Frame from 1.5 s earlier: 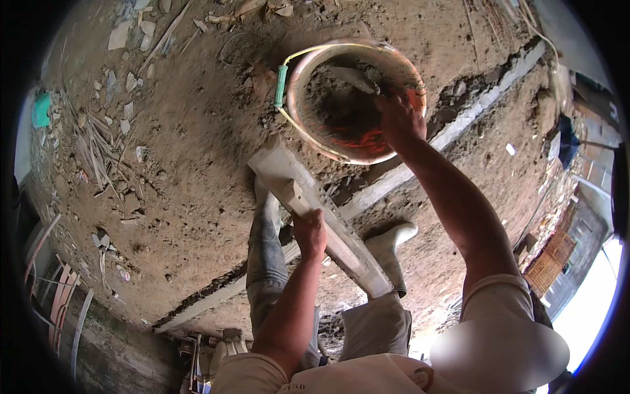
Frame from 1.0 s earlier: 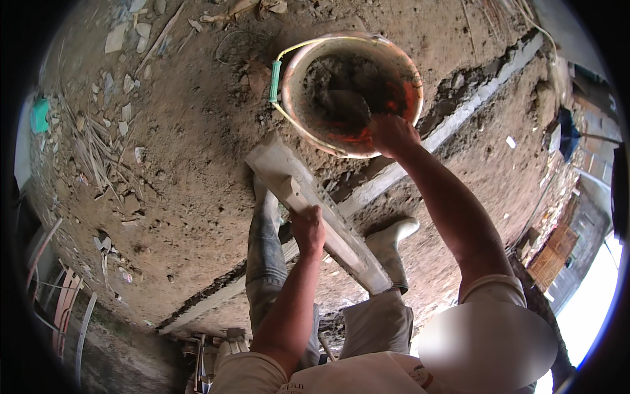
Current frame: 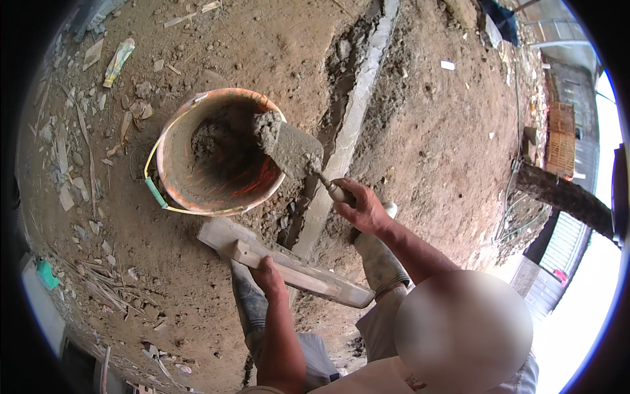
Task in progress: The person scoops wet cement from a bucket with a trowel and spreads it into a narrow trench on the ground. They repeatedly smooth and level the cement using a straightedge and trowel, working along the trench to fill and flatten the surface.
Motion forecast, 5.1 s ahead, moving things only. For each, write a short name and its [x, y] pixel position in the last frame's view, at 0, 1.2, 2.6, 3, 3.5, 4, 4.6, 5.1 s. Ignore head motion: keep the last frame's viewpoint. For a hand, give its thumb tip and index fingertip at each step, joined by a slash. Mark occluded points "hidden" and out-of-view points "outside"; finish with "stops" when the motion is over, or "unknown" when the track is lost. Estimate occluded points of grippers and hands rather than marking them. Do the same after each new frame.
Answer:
pointed metal trowel: [297, 153] [387, 76] [366, 84] [385, 79] [383, 86] [386, 86] [393, 81] [377, 77]
long wooden float straightedge: [283, 267] [291, 271] [292, 273] [296, 269] stops
right hand: [337, 206]/[334, 184] [390, 99]/[392, 99] [373, 111]/[375, 109] [390, 103]/[393, 104] [392, 111]/[394, 112] [397, 106]/[397, 109] [405, 108]/[405, 103] [391, 105]/[395, 97]

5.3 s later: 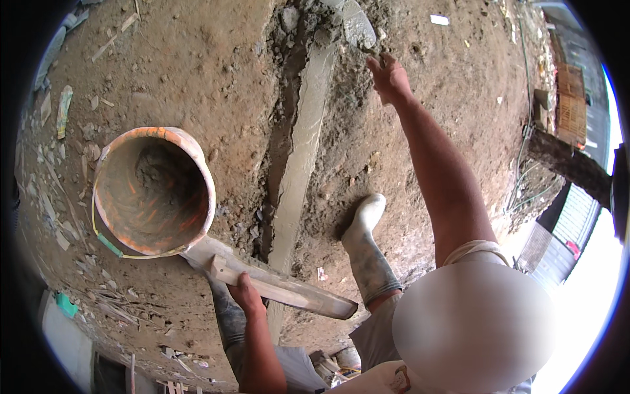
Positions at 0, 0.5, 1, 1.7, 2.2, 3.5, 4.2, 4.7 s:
pointed metal trowel: [359, 29] [328, 81] [353, 56] [353, 62] [348, 60] [344, 33] [341, 176] [381, 208]
long wooden float straightedge: [270, 282] [270, 283] [272, 283] [272, 283] [271, 283] [272, 283] [273, 283] [286, 274]
left hand: [244, 274]/[231, 266] [245, 276]/[232, 269] [247, 275]/[235, 268] [246, 275]/[234, 267] [243, 275]/[233, 267] [253, 279]/[239, 273] [263, 280]/[250, 271] [297, 284]/[277, 272]
right hand: [368, 57]/[378, 56] [355, 111]/[359, 102] [373, 85]/[376, 84] [376, 93]/[381, 94] [376, 91]/[378, 85] [364, 56]/[369, 49] [358, 217]/[364, 204] [385, 262]/[393, 248]

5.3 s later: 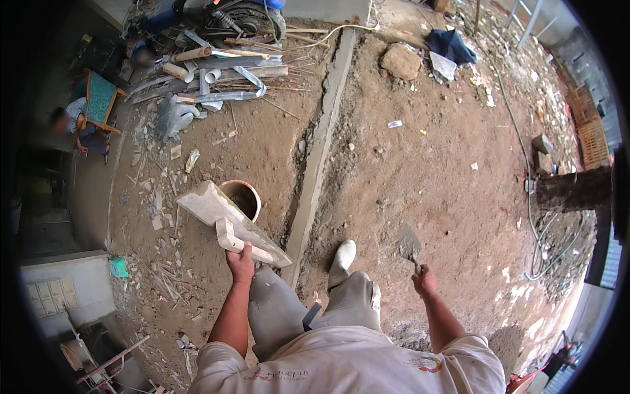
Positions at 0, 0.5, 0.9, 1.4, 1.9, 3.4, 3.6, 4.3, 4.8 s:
pointed metal trowel: [408, 244] [435, 245] [402, 183] [412, 154] [384, 129] [278, 176] [290, 164] [321, 144] [338, 134]
long wooden float straightedge: [234, 226] [225, 277] [263, 357] [316, 358] [342, 328] [342, 256] [323, 257] [284, 216] [284, 183]
left hand: [247, 243]/[239, 236] [237, 299]/[225, 293] [276, 366]/[264, 364] [328, 357]/[317, 366] [359, 327]/[346, 332] [354, 253]/[347, 254] [330, 251]/[324, 249] [290, 209]/[284, 204] [298, 178]/[287, 173]
right hand: [414, 275]/[419, 268] [442, 268]/[446, 261] [422, 202]/[426, 203] [440, 164]/[445, 158] [415, 135]/[414, 127] [307, 172]/[301, 165] [321, 161]/[315, 153] [350, 152]/[344, 143] [366, 147]/[360, 135]

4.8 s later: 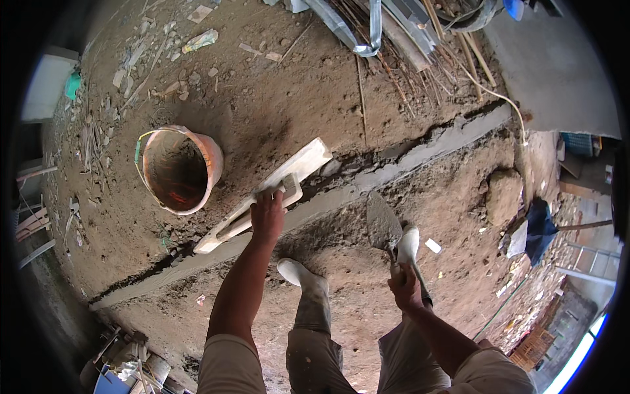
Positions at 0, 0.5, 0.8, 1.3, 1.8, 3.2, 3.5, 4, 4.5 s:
pointed metal trowel: [384, 226] [412, 228] [421, 223] [423, 222] [421, 223] [357, 255] [322, 269] hidden hidden
long wooden float straightedge: [264, 196] [324, 150] [360, 122] [365, 123] [374, 121] [368, 125] stops
orange cement bucket: [180, 169] [180, 169] [180, 169] [180, 169] [180, 169] [192, 152] [164, 262] outside outside
left hand: [284, 211]/[278, 193] [342, 167]/[339, 150] [374, 142]/[374, 126] [375, 142]/[376, 128] [385, 137]/[382, 122] [169, 175]/[170, 181] [148, 297]/[149, 308] outside outside
right hand: [389, 282]/[401, 264] [407, 281]/[412, 270] [416, 275]/[420, 265] [424, 272]/[426, 263] [423, 273]/[424, 264] [384, 306]/[384, 289] [392, 336]/[384, 310] outside/[337, 393] outside

